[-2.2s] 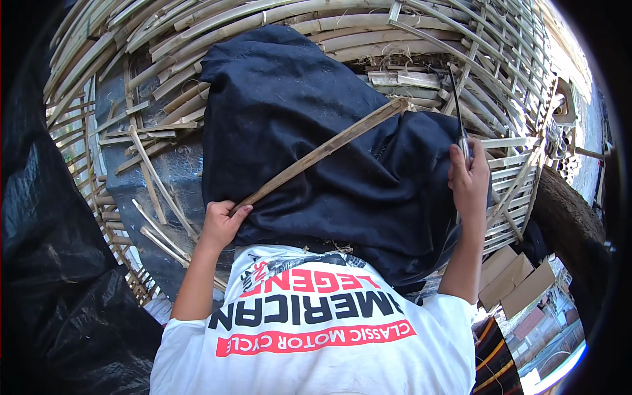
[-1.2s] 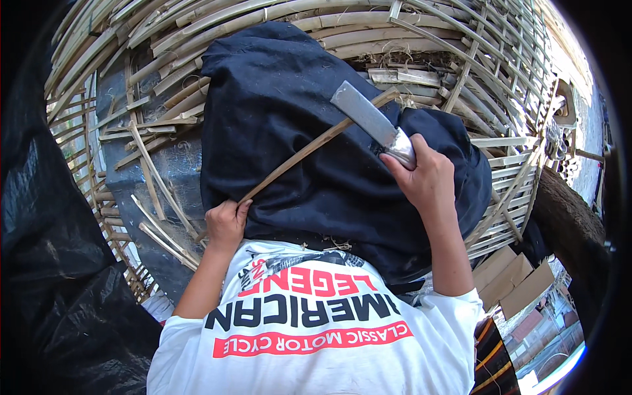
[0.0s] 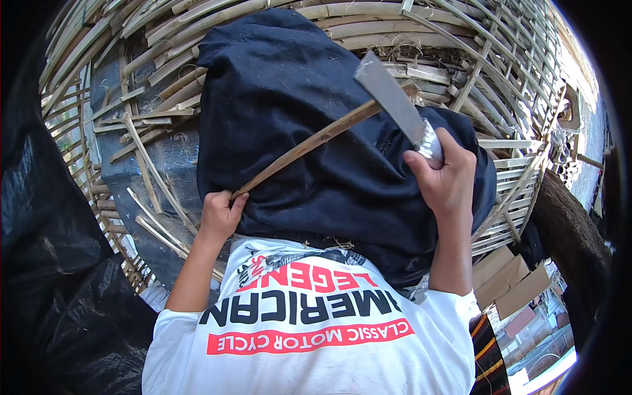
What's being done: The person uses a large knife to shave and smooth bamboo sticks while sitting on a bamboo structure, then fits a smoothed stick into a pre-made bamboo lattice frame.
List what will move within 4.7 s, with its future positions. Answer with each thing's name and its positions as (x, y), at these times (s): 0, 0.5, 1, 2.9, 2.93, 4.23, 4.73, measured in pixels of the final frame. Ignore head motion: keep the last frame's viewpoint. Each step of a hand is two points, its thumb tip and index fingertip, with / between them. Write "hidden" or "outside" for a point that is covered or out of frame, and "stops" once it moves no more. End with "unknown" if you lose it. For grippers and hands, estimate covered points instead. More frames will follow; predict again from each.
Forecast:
flat bamboo stick: (310, 144) (301, 138) (299, 136) (309, 134) (309, 134) (302, 138) (305, 138)
large knife with metal handle: (420, 134) (403, 110) (398, 108) (432, 148) (432, 148) (424, 147) (436, 149)
left hand: (248, 194)/(231, 205) (248, 192)/(234, 202) (249, 191)/(235, 201) (242, 185)/(224, 195) stops
right hand: (397, 149)/(431, 149) (383, 126)/(416, 129) (382, 123)/(417, 129) (437, 156)/(414, 163) (436, 155)/(413, 163) (421, 155)/(405, 162) (433, 157)/(416, 163)

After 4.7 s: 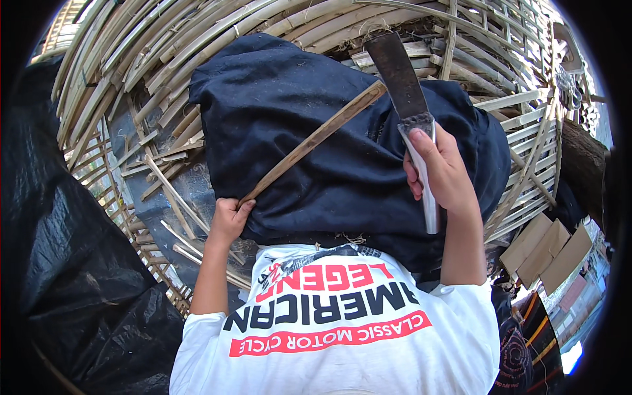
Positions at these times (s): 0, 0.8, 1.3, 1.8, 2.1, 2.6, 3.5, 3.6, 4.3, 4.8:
flat bamboo stick: (307, 145) (308, 150) (310, 149) (309, 149) (304, 146) (291, 136) (288, 133) (294, 137) (305, 141) (317, 148)
large knife with metal handle: (415, 119) (412, 128) (444, 118) (425, 127) (429, 124) (399, 127) (394, 111) (398, 118) (411, 124) (423, 155)
left hand: (255, 200)/(241, 213) (254, 202)/(246, 208) (255, 202)/(243, 210) (254, 201)/(243, 211) (252, 200)/(244, 208) (245, 200)/(242, 200) (252, 199)/(238, 217) (252, 199)/(237, 216) (255, 199)/(242, 211) (259, 202)/(243, 214)
right hand: (411, 128)/(401, 140) (409, 132)/(406, 154) (440, 124)/(426, 147) (419, 139)/(409, 154) (420, 136)/(407, 152) (393, 136)/(380, 149) (387, 123)/(379, 140) (391, 127)/(383, 145) (409, 133)/(399, 150) (420, 166)/(406, 143)

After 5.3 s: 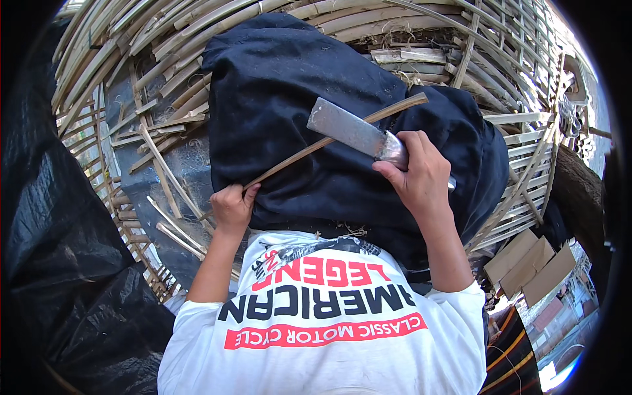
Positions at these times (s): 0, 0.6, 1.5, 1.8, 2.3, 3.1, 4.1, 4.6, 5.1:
flat bamboo stick: (321, 143) (311, 137) (302, 126) (299, 115) (308, 117) (297, 123) (308, 115) (300, 118) (299, 118)
large knife with metal handle: (383, 146) (404, 115) (377, 86) (400, 50) (376, 86) (413, 51) (445, 58) (406, 55) (398, 58)
left hand: (261, 183)/(242, 195) (261, 182)/(243, 195) (256, 179)/(243, 195) (256, 175)/(245, 194) (259, 174)/(245, 192) (266, 167)/(256, 181) (263, 168)/(251, 185) stops
right hand: (368, 165)/(399, 139) (395, 124)/(428, 110) (367, 104)/(398, 81) (400, 52)/(429, 53) (370, 99)/(406, 93) (403, 64)/(441, 64) (433, 62)/(460, 71) (384, 69)/(424, 76) (381, 73)/(418, 73)

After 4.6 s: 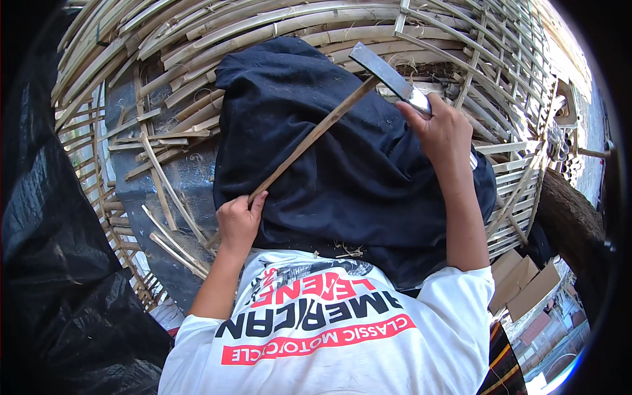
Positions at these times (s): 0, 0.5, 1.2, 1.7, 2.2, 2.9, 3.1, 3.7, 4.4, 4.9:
flat bamboo stick: (305, 144) (305, 144) (301, 146) (314, 129) (308, 131) (305, 118) (298, 112) (321, 34) (321, 41) (340, 40)
large knife with metal handle: (412, 95) (404, 96) (423, 88) (441, 105) (419, 85) (430, 121) (423, 141) (418, 147) (429, 161) (442, 162)
left hand: (266, 193)/(252, 205) (268, 190)/(253, 203) (271, 183)/(257, 194) (268, 183)/(255, 193) (263, 181)/(250, 192) (259, 179)/(249, 192) (254, 179)/(243, 198) (342, 102)/(362, 112) (338, 66)/(348, 78) (356, 52)/(362, 64)
right hand: (392, 107)/(426, 114) (388, 110)/(420, 110) (403, 105)/(435, 104) (422, 109)/(440, 116) (404, 98)/(433, 104) (419, 126)/(420, 133) (405, 152)/(408, 157) (400, 157)/(402, 160) (401, 188)/(411, 170) (405, 184)/(419, 168)

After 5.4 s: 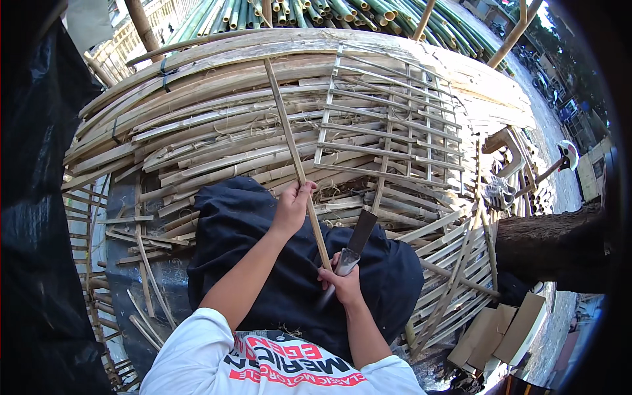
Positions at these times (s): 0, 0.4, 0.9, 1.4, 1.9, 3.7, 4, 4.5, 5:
flat bamboo stick: (299, 170) (327, 165) (293, 186) (261, 276) (272, 276) (279, 276) (289, 272) (300, 263) (286, 283)
large knife with metal handle: (351, 255) (376, 263) (381, 264) (384, 267) (384, 251) (361, 246) (366, 249) (320, 278) (341, 275)
left hand: (308, 182)/(314, 190) (332, 170)/(337, 181) (296, 182)/(302, 186) (255, 282)/(262, 268) (262, 291)/(256, 281) (267, 292)/(262, 291) (267, 293)/(263, 295) (262, 297)/(261, 310) (259, 306)/(253, 316)
right hand: (320, 272)/(332, 263) (347, 270)/(356, 266) (351, 268)/(361, 264) (349, 262)/(363, 261) (348, 253)/(358, 252) (353, 258)/(380, 249) (360, 257)/(386, 256) (313, 293)/(339, 276) (331, 293)/(356, 281)

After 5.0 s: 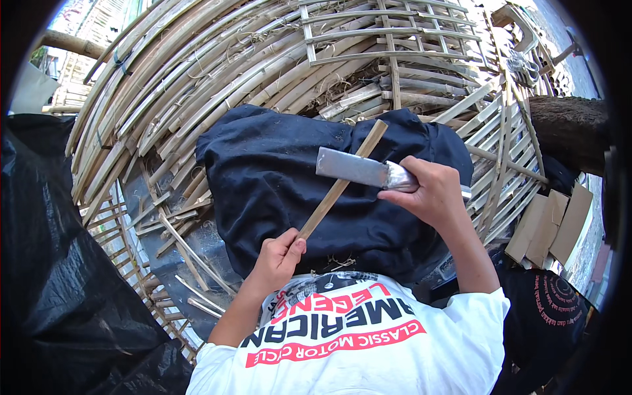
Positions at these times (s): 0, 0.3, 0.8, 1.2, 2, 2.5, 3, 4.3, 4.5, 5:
flat bamboo stick: (326, 202) (324, 209) (329, 215) (251, 198) (262, 202) (265, 193) (266, 195) (262, 189) (256, 193) (261, 184)
large knife with metal handle: (387, 175) (384, 172) (400, 176) (264, 181) (278, 162) (307, 111) (290, 147) (300, 129) (275, 157) (306, 51)
left hand: (303, 240)/(300, 253) (303, 242)/(298, 250) (302, 245)/(299, 256) (248, 229)/(259, 244) (258, 227)/(268, 244) (260, 225)/(268, 237) (263, 223)/(266, 233) (260, 220)/(265, 233) stops
right hand: (382, 200)/(406, 179) (380, 189)/(407, 175) (382, 197)/(410, 186) (264, 199)/(295, 180) (277, 179)/(299, 154) (297, 131)/(327, 119) (290, 163)/(310, 133) (296, 142)/(313, 111) (279, 156)/(299, 124) (296, 76)/(326, 63)

